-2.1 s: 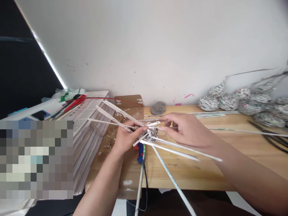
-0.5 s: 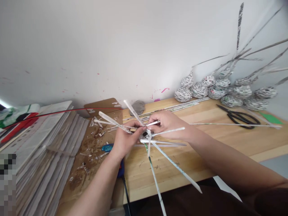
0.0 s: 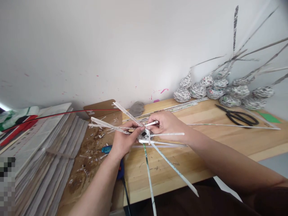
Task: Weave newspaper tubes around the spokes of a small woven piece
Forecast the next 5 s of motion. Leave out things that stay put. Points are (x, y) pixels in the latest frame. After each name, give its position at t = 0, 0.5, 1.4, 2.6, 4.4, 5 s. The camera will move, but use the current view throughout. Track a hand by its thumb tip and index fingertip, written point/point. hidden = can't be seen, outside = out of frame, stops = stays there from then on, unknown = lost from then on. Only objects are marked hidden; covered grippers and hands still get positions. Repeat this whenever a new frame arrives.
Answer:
small woven newspaper piece with spokes: (145, 134) (144, 131) (141, 131) (144, 138) stops
left hand: (146, 127)/(144, 128) (141, 124)/(138, 127) (135, 120)/(131, 123) (143, 126)/(140, 125) (143, 131)/(143, 129) (142, 130)/(143, 129)
right hand: (150, 127)/(150, 129) (152, 116)/(147, 116) (147, 126)/(147, 125) (141, 127)/(146, 129) unknown

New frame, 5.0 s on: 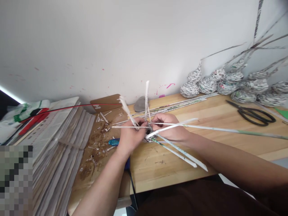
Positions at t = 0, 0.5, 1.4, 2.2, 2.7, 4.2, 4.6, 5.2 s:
small woven newspaper piece with spokes: (150, 132) (150, 128) (148, 129) (149, 131) (149, 130) (149, 125) (149, 130) (150, 132)
left hand: (148, 125)/(148, 123) (146, 129)/(146, 118) (142, 127)/(144, 127) (145, 124)/(148, 124) (144, 123)/(148, 121) (143, 126)/(143, 118) (148, 125)/(146, 120) (149, 125)/(147, 122)
right hand: (150, 126)/(152, 126) (152, 121)/(154, 122) (149, 125)/(152, 126) (150, 126)/(153, 126) (149, 125)/(152, 125) (151, 118)/(156, 119) (150, 122)/(153, 123) (152, 124)/(152, 125)

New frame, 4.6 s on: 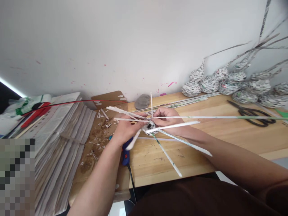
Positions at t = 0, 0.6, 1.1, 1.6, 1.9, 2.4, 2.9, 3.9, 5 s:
small woven newspaper piece with spokes: (150, 127) (150, 129) (150, 128) (152, 131) (152, 131) (149, 127) (150, 127) (153, 136) (153, 135)
left hand: (149, 122)/(147, 117) (150, 122)/(148, 119) (148, 121)/(148, 120) (150, 122)/(150, 122) (150, 121)/(149, 124) (146, 121)/(146, 122) (148, 119)/(148, 120) (150, 122)/(145, 122) (148, 120)/(144, 121)
right hand: (151, 120)/(154, 121) (152, 121)/(153, 122) (153, 121)/(151, 121) (150, 120)/(149, 122) (149, 121)/(147, 118) (151, 122)/(151, 123) (151, 122)/(152, 122) (154, 122)/(147, 123) (152, 123)/(147, 121)

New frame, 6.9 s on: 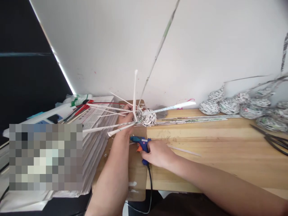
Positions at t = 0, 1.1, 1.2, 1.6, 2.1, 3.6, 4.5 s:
small woven newspaper piece with spokes: (147, 118) (154, 126) (155, 128) (155, 131) (157, 133) (153, 131) (131, 128)
blue hot glue gun: (144, 146) (183, 123) (183, 124) (182, 125) (182, 127) (181, 126) (161, 136)
left hand: (139, 108)/(135, 111) (150, 114)/(147, 117) (151, 115)/(148, 118) (153, 117)/(149, 119) (154, 119)/(151, 120) (152, 118)/(148, 118) (124, 113)/(118, 113)
right hand: (143, 152)/(149, 155) (178, 133)/(172, 133) (178, 134)/(173, 134) (177, 135)/(175, 137) (177, 137)/(182, 143) (177, 133)/(178, 136) (158, 148)/(155, 144)

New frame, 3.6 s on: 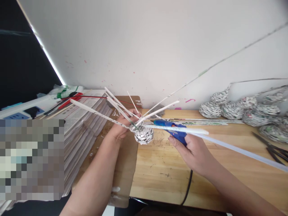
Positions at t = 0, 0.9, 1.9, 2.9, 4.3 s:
small woven newspaper piece with spokes: (143, 134) (115, 130) (148, 122) (134, 113) (134, 113)
blue hot glue gun: (175, 130) (152, 139) (132, 136) stops
left hand: (143, 118)/(140, 118) (106, 112)/(101, 111) (145, 108)/(140, 107) (129, 104)/(122, 105) (129, 104)/(121, 105)
right hand: (170, 138)/(172, 140) (147, 153)/(145, 148) (152, 133)/(152, 135) (162, 118)/(159, 118) (166, 117)/(165, 117)

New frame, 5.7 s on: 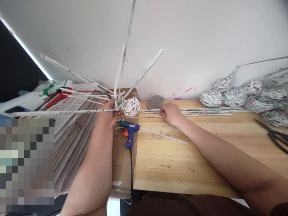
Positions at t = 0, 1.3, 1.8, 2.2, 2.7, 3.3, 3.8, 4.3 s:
small woven newspaper piece with spokes: (129, 106) (132, 109) (133, 110) (133, 110) (135, 113) (139, 114) stops
long rolled newspaper tube: (198, 112) (208, 93) (208, 92) (207, 92) (207, 92) (208, 99) (208, 102) (208, 103)
left hand: (123, 96)/(116, 98) (127, 99)/(122, 100) (128, 99)/(122, 101) (128, 100)/(123, 101) (131, 99)/(127, 102) (134, 102)/(132, 103) (135, 103)/(134, 103) (136, 103)/(135, 104)
right hand: (161, 112)/(161, 113) (180, 92)/(173, 96) (182, 92)/(174, 96) (182, 92)/(174, 97) (184, 95)/(174, 98) (179, 100)/(170, 102) (176, 101)/(168, 104) (175, 102)/(167, 104)

